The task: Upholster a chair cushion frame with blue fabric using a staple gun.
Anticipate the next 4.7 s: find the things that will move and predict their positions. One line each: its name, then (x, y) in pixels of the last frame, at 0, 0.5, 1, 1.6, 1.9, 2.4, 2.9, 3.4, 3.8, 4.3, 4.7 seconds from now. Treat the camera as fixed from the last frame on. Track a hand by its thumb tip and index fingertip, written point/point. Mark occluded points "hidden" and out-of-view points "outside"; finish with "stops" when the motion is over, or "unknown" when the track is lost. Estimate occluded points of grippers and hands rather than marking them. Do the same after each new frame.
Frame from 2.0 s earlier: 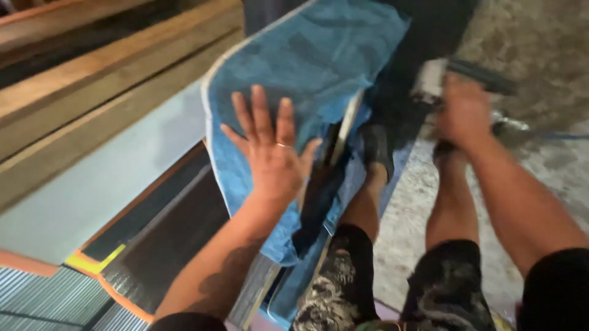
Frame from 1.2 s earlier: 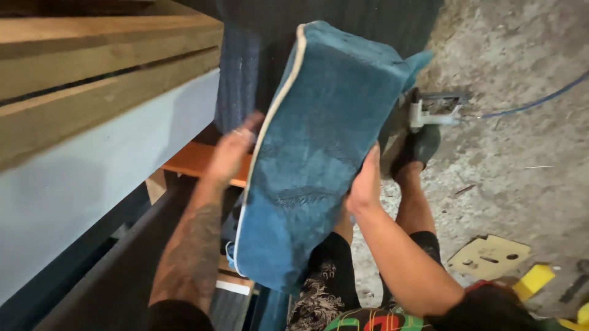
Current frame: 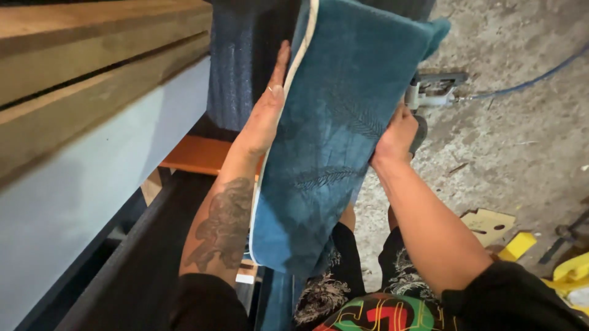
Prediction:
blue fabric-covered cushion frame: (331, 129) (332, 137) (336, 135) (326, 136) (332, 125) (365, 71) (359, 56) (335, 79) (335, 86) (325, 94) (286, 100)
pneumatic staple gun: (434, 92) (434, 92) (434, 92) (434, 92) (434, 92) (434, 92) (441, 94) (396, 100) (392, 112) (425, 80) (394, 82)
left hand: (277, 88)/(287, 46) (299, 53)/(295, 18) (257, 40)/(287, 8) (278, 61)/(275, 23) (376, 105)/(364, 54) (371, 102)/(383, 50) (358, 95)/(368, 37) (345, 100)/(350, 48) (346, 105)/(349, 50) (345, 97)/(339, 54) (255, 138)/(234, 117)
right hand: (400, 93)/(379, 93) (392, 97)/(370, 107) (395, 103)/(374, 118) (384, 104)/(370, 123) (371, 98)/(356, 116) (404, 95)/(409, 94) (439, 109)/(446, 99) (395, 110)/(389, 86) (393, 128)/(385, 103) (422, 102)/(413, 83) (355, 131)/(338, 124)

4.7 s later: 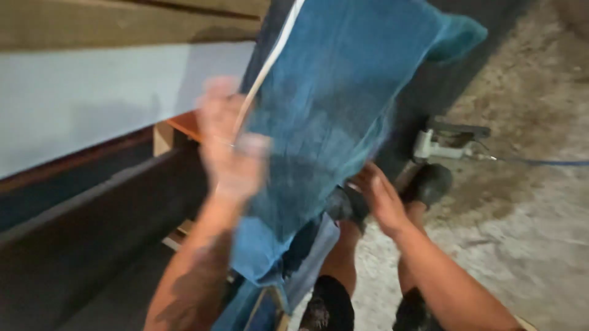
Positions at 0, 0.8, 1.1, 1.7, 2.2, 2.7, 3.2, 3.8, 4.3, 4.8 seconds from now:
blue fabric-covered cushion frame: (322, 115) (354, 86) (343, 88) (356, 100) (363, 108) (359, 120) (358, 110) (426, 69) (391, 85) (370, 84)
pneumatic staple gun: (446, 143) (446, 143) (446, 143) (446, 143) (446, 143) (446, 143) (446, 143) (505, 164) (503, 90) (453, 85)
left hand: (272, 139)/(261, 107) (324, 182)/(302, 144) (302, 125)/(282, 87) (308, 72)/(281, 30) (300, 35)/outside (372, 71)/(322, 11) (400, 103)/(402, 38) (421, 96)/(425, 10) (402, 103)/(402, 27) (394, 106)/(389, 25)
right hand: (376, 177)/(362, 162) (429, 39)/(408, 50) (414, 46)/(409, 52) (431, 22)/(407, 53) (444, 43)/(418, 67) (424, 69)/(408, 97) (400, 78)/(389, 103) (493, 175)/(502, 162) (492, 114)/(484, 89) (455, 102)/(445, 75)

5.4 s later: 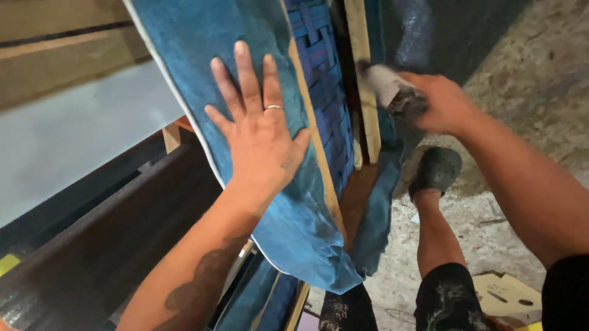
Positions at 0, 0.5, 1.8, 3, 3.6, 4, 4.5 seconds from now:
blue fabric-covered cushion frame: (271, 124) (243, 169) (329, 156) (302, 122) (334, 66) (333, 74) (313, 91)
pneumatic staple gun: (398, 92) (459, 119) (452, 140) (452, 140) (495, 97) (443, 102) (391, 99)
left hand: (312, 132)/(269, 56) (279, 115)/(274, 88) (265, 173)/(253, 133) (345, 154)/(320, 106) (359, 125)/(326, 65) (358, 132)/(326, 72) (349, 138)/(309, 79)
right hand: (405, 117)/(395, 84) (421, 129)/(422, 123) (392, 116)/(386, 129) (356, 117)/(356, 139) (492, 123)/(497, 97) (448, 117)/(449, 94) (404, 110)/(397, 94)

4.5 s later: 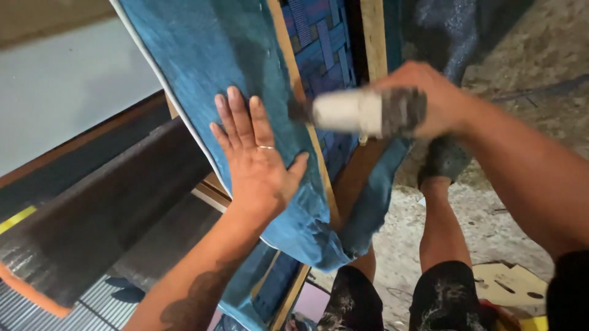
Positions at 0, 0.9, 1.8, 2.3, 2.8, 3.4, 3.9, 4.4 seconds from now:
blue fabric-covered cushion frame: (262, 106) (254, 131) (300, 97) (327, 69) (350, 54) (316, 84) (313, 89) (331, 82)
pneumatic staple gun: (364, 110) (396, 110) hidden hidden hidden hidden hidden hidden
left hand: (308, 157)/(251, 96) (313, 170)/(246, 113) (323, 190)/(305, 141) (284, 77)/(284, 74) (282, 66)/(296, 73) (251, 83)/(260, 85) (255, 76)/(259, 81) (295, 104)/(296, 105)
right hand: (374, 127)/(368, 107) (409, 140)/(397, 109) (382, 104)/(406, 59) (337, 82)/(352, 50) (396, 84)/(413, 55) (351, 89)/(371, 61) (351, 98)/(377, 66) (322, 103)/(363, 55)

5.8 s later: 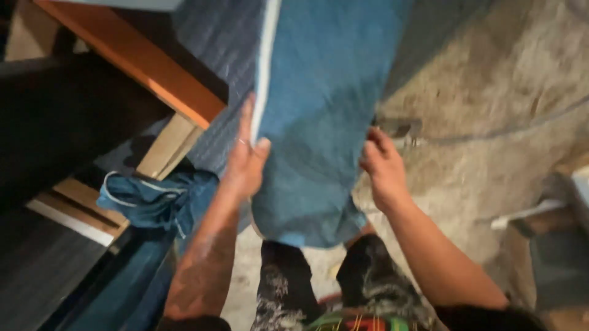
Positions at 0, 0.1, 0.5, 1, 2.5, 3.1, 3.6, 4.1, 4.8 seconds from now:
blue fabric-covered cushion frame: (322, 110) (315, 124) (325, 127) (322, 131) (335, 69) (321, 75) (312, 80) (317, 91) (309, 133)
pneumatic staple gun: (398, 134) (398, 134) (398, 134) (398, 134) (404, 133) (396, 149) (379, 141) (370, 110) (374, 123)
left hand: (269, 143)/(254, 103) (269, 139)/(255, 102) (264, 125)/(268, 89) (236, 118)/(264, 84) (338, 139)/(342, 85) (330, 142)/(336, 89) (329, 146)/(334, 86) (333, 149)/(337, 86) (327, 172)/(325, 148)
right hand: (374, 141)/(375, 126) (367, 146)/(363, 134) (378, 132)/(364, 138) (377, 124)/(362, 133) (396, 148)/(399, 141) (380, 164)/(371, 132) (372, 157)/(362, 132) (368, 132)/(374, 105) (348, 166)/(343, 157)

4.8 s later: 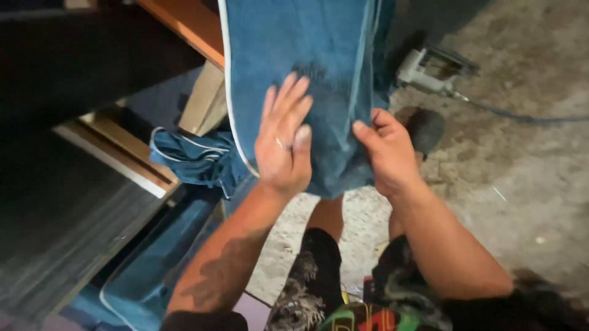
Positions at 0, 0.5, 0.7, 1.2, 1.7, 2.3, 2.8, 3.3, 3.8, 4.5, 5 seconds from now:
blue fabric-covered cushion frame: (304, 83) (303, 80) (296, 70) (314, 61) (306, 67) (311, 68) (300, 66) (260, 42) (265, 77) (294, 91) (286, 100)
pneumatic staple gun: (434, 74) (434, 74) (434, 74) (434, 74) (434, 74) (434, 74) (434, 74) (434, 74) (439, 88) (382, 114) (381, 124)
left hand: (315, 131)/(314, 101) (345, 184)/(350, 162) (334, 179)/(340, 165) (331, 193)/(338, 180) (240, 95)/(226, 52) (243, 50)/(216, 1) (289, 97)/(238, 37) (302, 132)/(300, 85) (294, 144)/(299, 83) (306, 160)/(307, 96) (305, 168)/(303, 95)
right hand: (358, 126)/(355, 114) (375, 131)/(364, 138) (363, 122)/(351, 130) (378, 80)/(358, 87) (365, 74)/(356, 85) (378, 74)/(367, 89) (373, 76)/(369, 106) (340, 85)/(333, 98) (420, 110)/(426, 96) (384, 135)/(399, 106) (384, 144)/(384, 125)

